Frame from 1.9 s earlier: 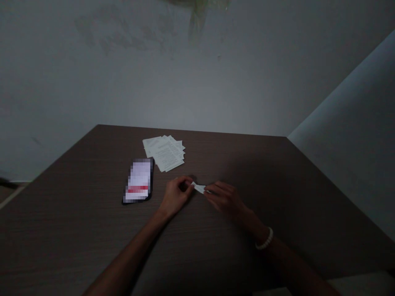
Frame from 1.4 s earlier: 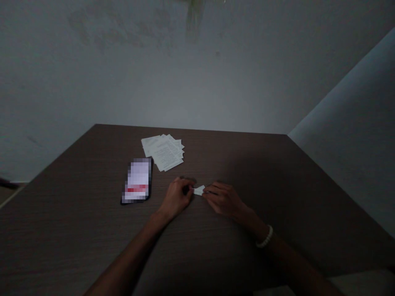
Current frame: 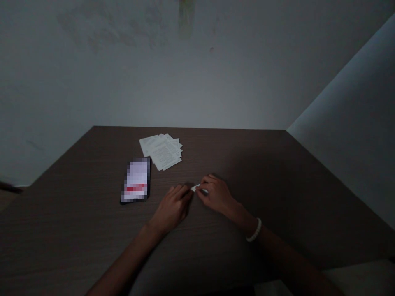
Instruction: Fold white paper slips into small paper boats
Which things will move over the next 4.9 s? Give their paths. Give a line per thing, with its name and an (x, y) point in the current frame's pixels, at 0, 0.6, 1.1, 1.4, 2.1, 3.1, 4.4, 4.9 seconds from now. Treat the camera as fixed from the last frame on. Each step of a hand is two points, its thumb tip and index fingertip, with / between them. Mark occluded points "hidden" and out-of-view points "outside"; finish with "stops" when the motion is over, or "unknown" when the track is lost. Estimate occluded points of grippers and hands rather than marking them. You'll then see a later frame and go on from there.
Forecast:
left hand: (186, 201)/(194, 196) (186, 199)/(193, 192) (188, 200)/(192, 193) (187, 200)/(191, 193) (190, 200)/(193, 192) (187, 195)/(191, 192) (195, 195)/(197, 194) (194, 195)/(198, 195)
right hand: (197, 190)/(197, 191) (194, 187)/(198, 190) (193, 187)/(198, 189) (196, 185)/(200, 188) (196, 185)/(199, 188) (206, 191)/(208, 189) (203, 186)/(203, 187) (202, 188)/(201, 190)

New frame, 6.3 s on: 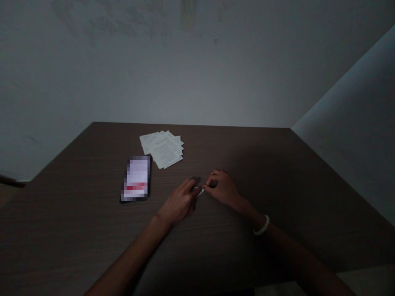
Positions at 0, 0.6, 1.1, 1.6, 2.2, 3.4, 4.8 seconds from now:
small folded white paper slip: (199, 192) (199, 191) (200, 191) (200, 191) (200, 191) (199, 190) (193, 183)
left hand: (194, 197)/(203, 190) (193, 196)/(200, 193) (192, 197)/(200, 193) (193, 196)/(198, 195) (194, 195)/(198, 195) (197, 195)/(197, 197) (189, 181)/(188, 177)
right hand: (204, 185)/(207, 187) (204, 185)/(205, 184) (205, 185)/(207, 185) (201, 184)/(206, 184) (207, 185)/(207, 185) (203, 191)/(203, 189) (201, 188)/(198, 184)

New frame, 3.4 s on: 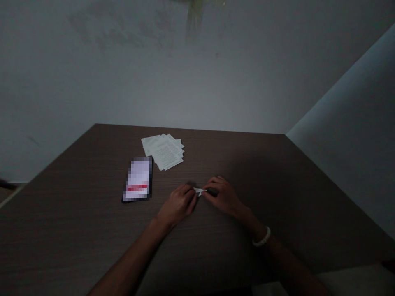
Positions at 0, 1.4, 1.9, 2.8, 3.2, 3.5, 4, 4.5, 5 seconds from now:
small folded white paper slip: (199, 192) (194, 184) (196, 192) stops
left hand: (197, 196)/(197, 198) (190, 183)/(189, 179) (194, 190)/(198, 187) (195, 196)/(201, 194) (198, 196)/(200, 196) (198, 196)/(198, 193) (197, 195)/(195, 187) (195, 196)/(195, 186) (193, 196)/(195, 187)

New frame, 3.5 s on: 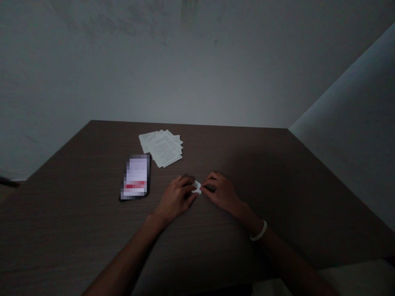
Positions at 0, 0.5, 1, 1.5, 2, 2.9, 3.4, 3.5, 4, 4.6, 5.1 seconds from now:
left hand: (197, 194)/(198, 191) (196, 192)/(194, 184) (194, 193)/(195, 183) (192, 193)/(194, 184) (193, 188)/(195, 186) (195, 187)/(194, 191) (192, 185)/(193, 189) (192, 186)/(193, 188) (189, 186)/(190, 189) (193, 185)/(193, 186) (193, 185)/(191, 190)
right hand: (202, 188)/(202, 188) (199, 189)/(197, 182) (200, 184)/(198, 183) (199, 185)/(198, 181) (200, 184)/(201, 184) (198, 186)/(197, 186) (196, 187)/(195, 188) (195, 188)/(194, 190) (197, 186)/(196, 187) stops

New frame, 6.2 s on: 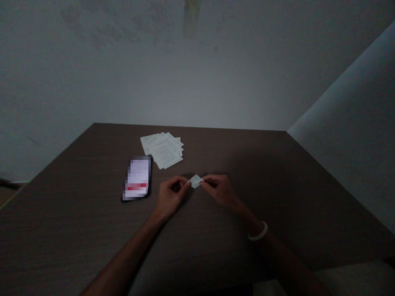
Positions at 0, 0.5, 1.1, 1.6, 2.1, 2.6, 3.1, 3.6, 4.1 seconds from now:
small folded white paper slip: (195, 181) (194, 185) (196, 189) stops
left hand: (191, 183)/(189, 185) (195, 187)/(195, 190) (194, 185)/(194, 188) (195, 189)/(195, 188) (195, 190)/(196, 188) (193, 189)/(193, 189) (193, 190)/(194, 191) (186, 194)/(195, 194) (185, 196)/(195, 196)
right hand: (201, 183)/(198, 184) (200, 185)/(199, 186) (198, 186)/(198, 187) (198, 187)/(196, 182) (197, 187)/(195, 184) (196, 188)/(197, 188) (199, 190)/(200, 191) (203, 191)/(199, 193) (205, 192)/(200, 194)

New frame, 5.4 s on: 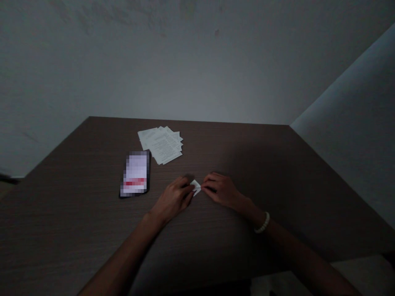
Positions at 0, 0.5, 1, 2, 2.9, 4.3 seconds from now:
left hand: (194, 192)/(197, 192) (186, 193)/(195, 192) (196, 194)/(195, 190) (196, 190)/(192, 191) (192, 190)/(189, 194) (189, 188)/(185, 190)
right hand: (203, 188)/(202, 190) (203, 193)/(205, 194) (209, 197)/(202, 192) (202, 199)/(199, 194) stops

